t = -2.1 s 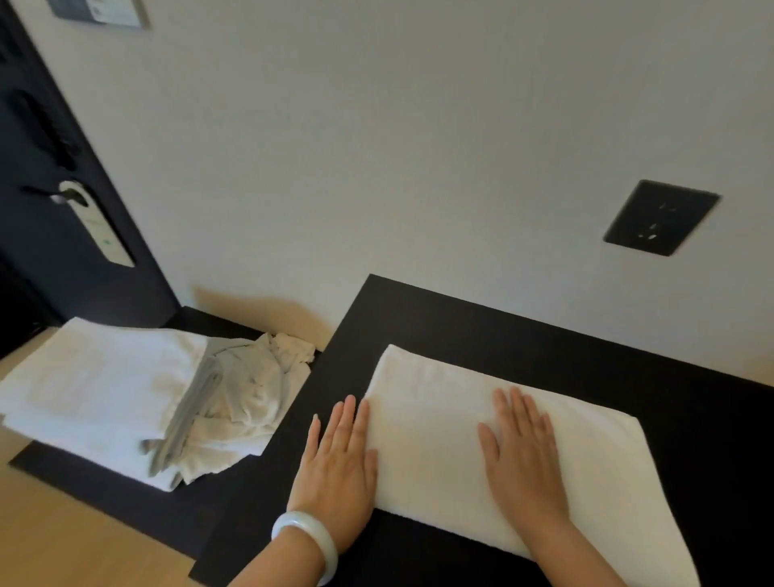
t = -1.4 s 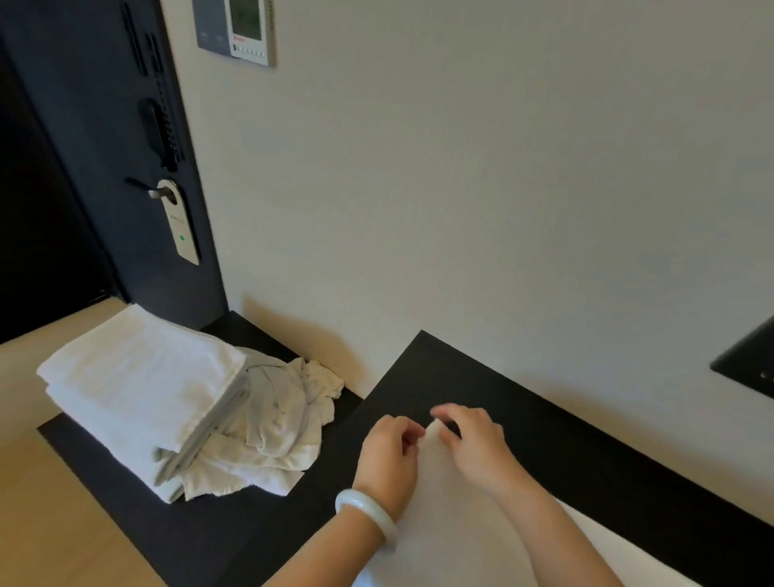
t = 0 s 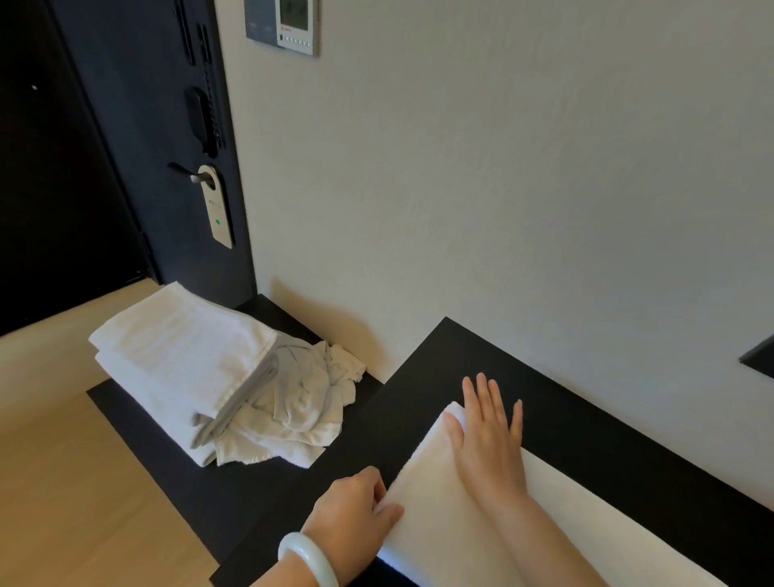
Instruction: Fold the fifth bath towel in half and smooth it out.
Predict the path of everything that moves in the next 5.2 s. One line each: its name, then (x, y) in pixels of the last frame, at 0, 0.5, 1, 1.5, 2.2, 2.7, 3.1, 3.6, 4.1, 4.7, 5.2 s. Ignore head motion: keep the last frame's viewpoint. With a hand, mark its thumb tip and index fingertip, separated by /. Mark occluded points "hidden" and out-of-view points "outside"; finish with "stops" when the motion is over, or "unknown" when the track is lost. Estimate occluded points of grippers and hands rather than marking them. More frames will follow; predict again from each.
folded white towel: (532, 539) outside outside outside outside (557, 584) (534, 575) (363, 445) (155, 345) (185, 341) (182, 335)
left hand: (401, 496)/(389, 496) (484, 512)/(486, 454) (478, 502)/(481, 446) (488, 494)/(487, 442) (517, 535)/(523, 473) (431, 463)/(406, 428) (402, 442)/(401, 450) (252, 371)/(259, 376) (94, 315)/(98, 316) (133, 310)/(139, 312) (127, 308)/(140, 303)
right hand: (455, 409)/(469, 375) (500, 517)/(520, 471) (577, 549)/(615, 506) (663, 574)/(701, 543) outside/(622, 536) outside outside (464, 432)/(483, 421) (240, 347)/(251, 342) (249, 360)/(258, 355) (246, 358)/(250, 346)

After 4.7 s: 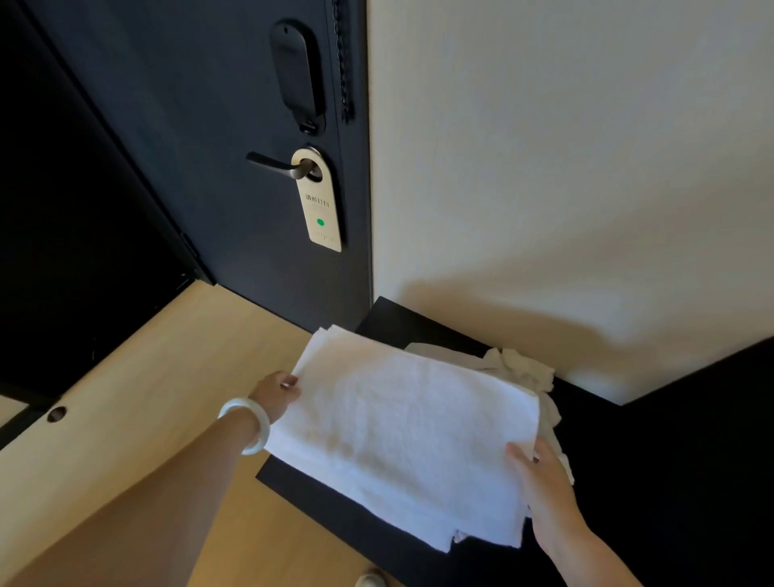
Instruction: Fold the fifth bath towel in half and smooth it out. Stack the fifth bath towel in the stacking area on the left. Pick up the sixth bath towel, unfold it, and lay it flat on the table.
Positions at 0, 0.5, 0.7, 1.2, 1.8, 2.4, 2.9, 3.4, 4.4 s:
folded white towel: (405, 430) (395, 421) (396, 422) (533, 421) stops
bundle of crumpled white towels: (520, 378) (520, 378) (520, 378) (520, 378) (520, 378) (515, 415) (578, 405) outside outside
left hand: (298, 387)/(297, 383) (286, 384)/(294, 369) (309, 381)/(299, 339) (374, 428)/(362, 370) (555, 407)/(544, 361) (500, 403)/(492, 366) (569, 374)/(578, 356) outside outside
right hand: (508, 445)/(511, 431) (496, 438)/(497, 421) (489, 430)/(517, 394) (427, 433)/(448, 383) (574, 440)/(599, 437) (511, 438)/(548, 426) (581, 402)/(604, 373) outside outside

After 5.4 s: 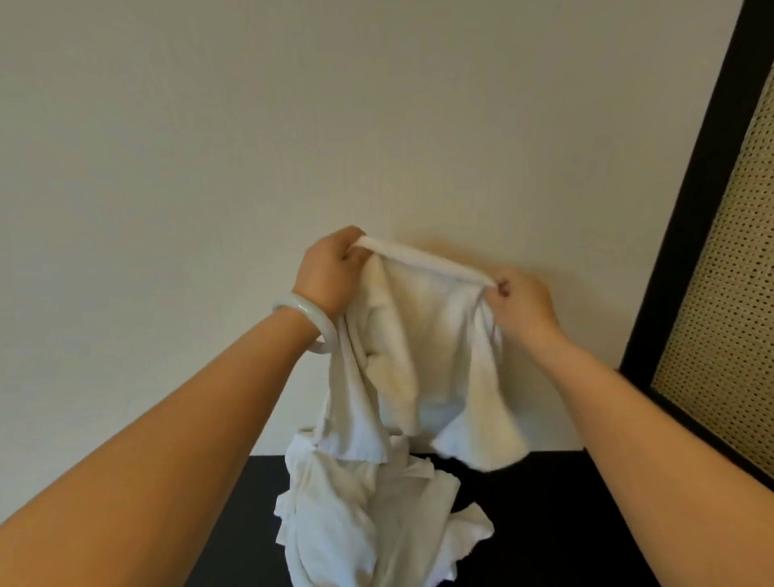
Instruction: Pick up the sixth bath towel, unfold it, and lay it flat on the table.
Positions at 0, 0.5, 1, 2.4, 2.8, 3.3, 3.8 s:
white bath towel: (421, 345) (460, 541) (457, 545) (482, 580) (486, 571) outside (560, 525)
left hand: (360, 246)/(369, 256) (367, 472)/(348, 471) (341, 460)/(325, 478) (472, 574)/(465, 574) (462, 505)/(457, 539) (500, 542)/(507, 561) (386, 477)/(393, 472)
right hand: (489, 292)/(488, 300) (478, 494)/(469, 490) (507, 517)/(517, 523) (470, 508)/(457, 497) (476, 511)/(472, 502) (525, 558)/(518, 544) (689, 479)/(690, 455)

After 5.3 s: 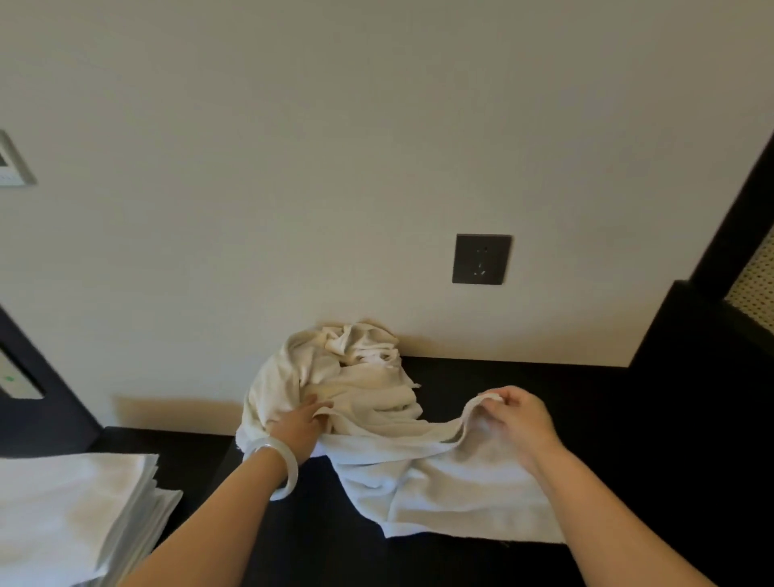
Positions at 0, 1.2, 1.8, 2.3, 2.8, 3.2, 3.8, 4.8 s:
white bath towel: (441, 478) (478, 368) (488, 398) (492, 471) (490, 467) (492, 471) (503, 526) (504, 528)
left hand: (319, 415)/(329, 402) (343, 262)/(357, 255) (373, 420)/(376, 419) (360, 484)/(365, 492) (376, 504)/(376, 508) (376, 505)/(373, 512) (360, 524)/(357, 543) (380, 486)/(375, 490)
right hand: (486, 404)/(483, 400) (624, 279)/(619, 269) (642, 472)/(636, 460) (683, 562)/(655, 546) (614, 556)/(635, 581) (633, 570)/outside (651, 554)/(664, 555) (645, 532)/(652, 520)

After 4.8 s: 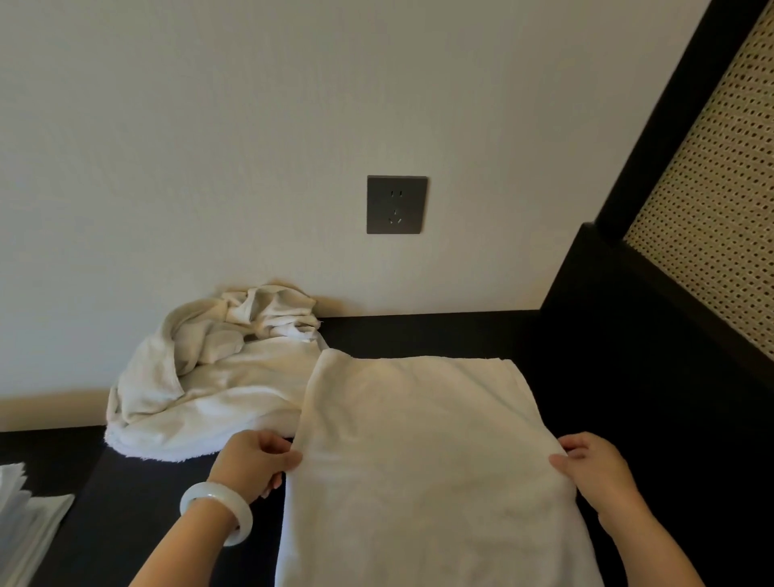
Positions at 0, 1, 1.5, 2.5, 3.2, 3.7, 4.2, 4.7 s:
white bath towel: (426, 478) (443, 477) (444, 467) (439, 474) stops
left hand: (295, 461)/(290, 466) (327, 409)/(335, 414) (329, 405)/(345, 387) (390, 396)/(380, 361) (378, 405)/(362, 363) (380, 449)/(372, 401) (404, 516)/(400, 473) (335, 566)/(333, 483)
right hand: (549, 459)/(555, 448) (530, 399)/(535, 387) (513, 395)/(522, 389) (439, 398)/(446, 360) (471, 390)/(482, 354) (470, 449)/(482, 408) (440, 515)/(452, 484) (583, 582)/(605, 515)

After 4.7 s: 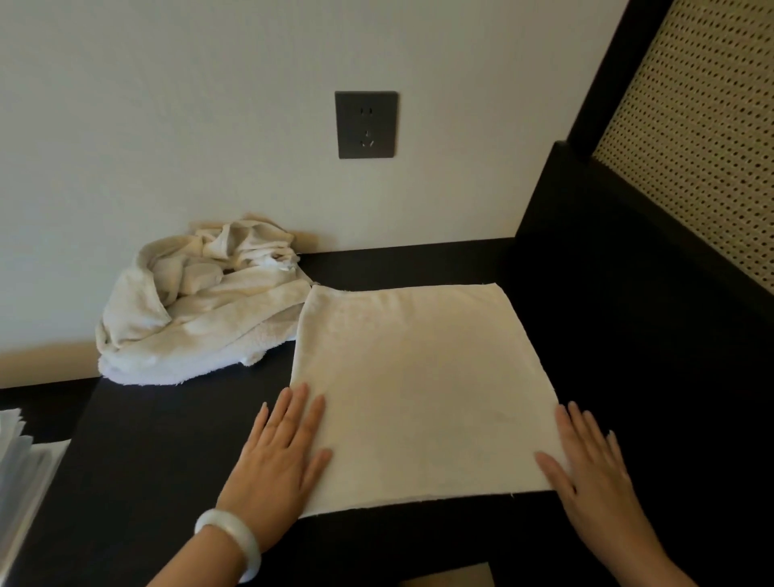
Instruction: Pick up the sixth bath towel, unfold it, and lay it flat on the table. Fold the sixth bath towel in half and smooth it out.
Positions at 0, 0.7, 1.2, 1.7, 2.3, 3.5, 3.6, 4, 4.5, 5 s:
white bath towel: (421, 390) (418, 381) (416, 407) (411, 406) (405, 397) (402, 388) stops
left hand: (327, 452)/(322, 391) (312, 473)/(324, 456) (317, 381)/(306, 367) (288, 352)/(288, 371) (287, 336)/(283, 353) (359, 373)/(351, 328) (360, 373)/(351, 328) (360, 371)/(349, 327) (309, 381)/(300, 335) (383, 398)/(376, 378)
right hand: (544, 452)/(565, 400) (543, 469)/(537, 465) (502, 367)/(507, 361) (502, 329)/(503, 341) (496, 319)/(507, 332) (402, 364)/(413, 325) (446, 362)/(459, 323) (425, 337)/(435, 303) (451, 350)/(463, 316) (417, 366)/(423, 327)

